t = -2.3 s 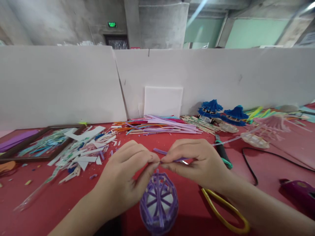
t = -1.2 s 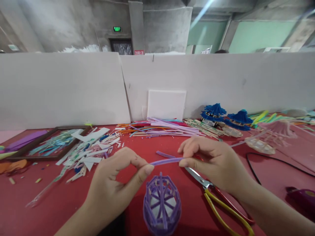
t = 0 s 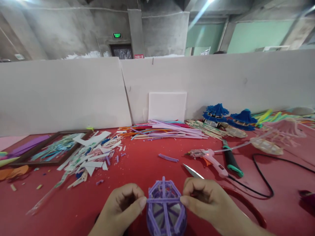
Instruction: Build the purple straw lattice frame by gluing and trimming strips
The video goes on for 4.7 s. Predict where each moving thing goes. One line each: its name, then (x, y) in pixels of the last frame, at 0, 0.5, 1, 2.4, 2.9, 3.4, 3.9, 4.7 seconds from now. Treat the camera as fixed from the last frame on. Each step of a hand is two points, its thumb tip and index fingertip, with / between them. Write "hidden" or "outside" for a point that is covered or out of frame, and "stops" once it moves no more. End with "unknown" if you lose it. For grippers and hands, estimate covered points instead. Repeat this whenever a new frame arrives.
purple straw lattice frame: (166, 210) (166, 210) (166, 210) (170, 227) (170, 224) (170, 219) stops
purple straw strip: (164, 200) (165, 200) (173, 172) (177, 174) stops
purple straw strip: (166, 207) (166, 207) (166, 207) (169, 221) (168, 213) (168, 210) stops
left hand: (148, 195)/(141, 210) (149, 196)/(142, 212) outside/(141, 172) outside/(156, 178) (155, 215)/(151, 181) (144, 221)/(149, 220) (145, 216)/(152, 218) (149, 212)/(151, 223)
right hand: (176, 201)/(186, 206) (176, 202)/(188, 207) (184, 171)/(184, 177) (181, 196)/(179, 193) (187, 210)/(188, 210) (186, 204)/(182, 202) (186, 200)/(185, 206) (186, 197)/(188, 207)

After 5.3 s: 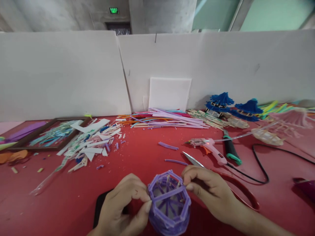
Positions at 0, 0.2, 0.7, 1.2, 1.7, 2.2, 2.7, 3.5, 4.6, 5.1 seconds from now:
purple straw lattice frame: (169, 203) (169, 203) (169, 203) (162, 196) (167, 195) (169, 200) stops
purple straw strip: (176, 161) (176, 161) (176, 161) (176, 161) (176, 162) (184, 159) (174, 182) (174, 191) (171, 190) (170, 187)
purple straw strip: (168, 195) (170, 196) (170, 193) (160, 187) (166, 190) (170, 195) stops
left hand: (148, 197)/(150, 208) (147, 196)/(149, 208) (147, 199)/(143, 180) (165, 206)/(155, 185) outside/(155, 183) (153, 232)/(143, 184) (149, 171)/(153, 166) (149, 177)/(154, 181) (149, 183)/(151, 193) (147, 185)/(149, 196)
right hand: (184, 182)/(186, 192) (185, 180)/(186, 191) (202, 158)/(196, 157) (216, 149)/(213, 148) (183, 161)/(184, 165) (194, 157)/(192, 162) (181, 171)/(177, 176) (186, 178)/(179, 181) (191, 183)/(188, 189) (193, 181)/(190, 190)

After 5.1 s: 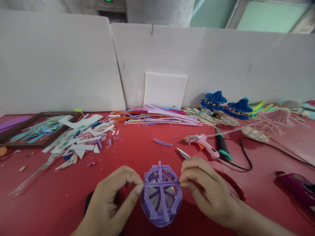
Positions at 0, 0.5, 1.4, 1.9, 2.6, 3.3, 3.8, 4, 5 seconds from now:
left hand: (139, 182)/(140, 194) (138, 186)/(140, 197) (142, 188)/(142, 199) (143, 192)/(143, 203) (142, 189)/(142, 198) (142, 183)/(143, 191) (136, 184)/(144, 177) (137, 186)/(144, 182) (129, 183)/(141, 188)

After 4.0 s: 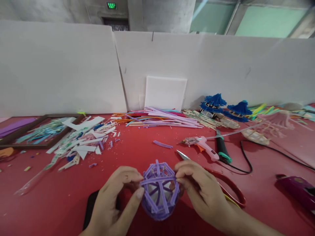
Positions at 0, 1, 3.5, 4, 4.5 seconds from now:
pink hot glue gun: (202, 144) (202, 144) (208, 177) (204, 176) (203, 175)
left hand: (137, 186)/(144, 183) (130, 183)/(141, 188) (137, 187)/(143, 191) stops
right hand: (180, 176)/(177, 182) (184, 174)/(179, 183) (205, 180)/(211, 187) (203, 181)/(210, 187) (202, 182)/(214, 185)

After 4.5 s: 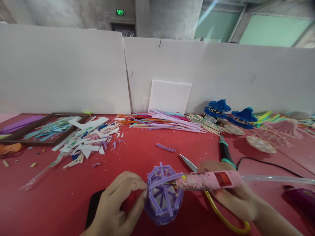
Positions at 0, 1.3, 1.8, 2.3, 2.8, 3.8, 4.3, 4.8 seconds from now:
pink hot glue gun: (208, 180) (199, 149) stops
right hand: (206, 187)/(219, 191) (201, 153)/(206, 160) (192, 179)/(185, 176) (189, 184)/(184, 181) (189, 181)/(183, 182) (189, 175)/(181, 178) (190, 177)/(181, 181) (193, 178)/(182, 184)

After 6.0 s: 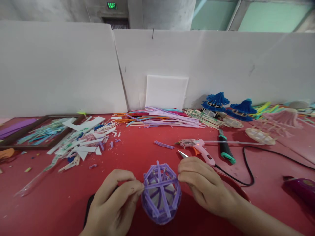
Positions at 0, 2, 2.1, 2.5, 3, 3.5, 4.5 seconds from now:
purple straw lattice frame: (161, 195) (151, 190) (152, 191) stops
purple straw strip: (161, 184) (152, 180) (152, 180) (154, 180) (156, 180) (158, 182) (158, 180)
purple straw strip: (162, 188) (149, 181) (150, 182) (145, 190) (147, 180) (150, 183) (149, 178)
pink hot glue gun: (199, 146) hidden (198, 147) (198, 145) (212, 145) (216, 183) (226, 212)
left hand: (133, 186)/(142, 188) (148, 207)/(126, 160) (144, 198)/(133, 159) (156, 169)/(165, 174) (154, 179)/(163, 181) (151, 183)/(161, 181) (151, 180)/(161, 183)

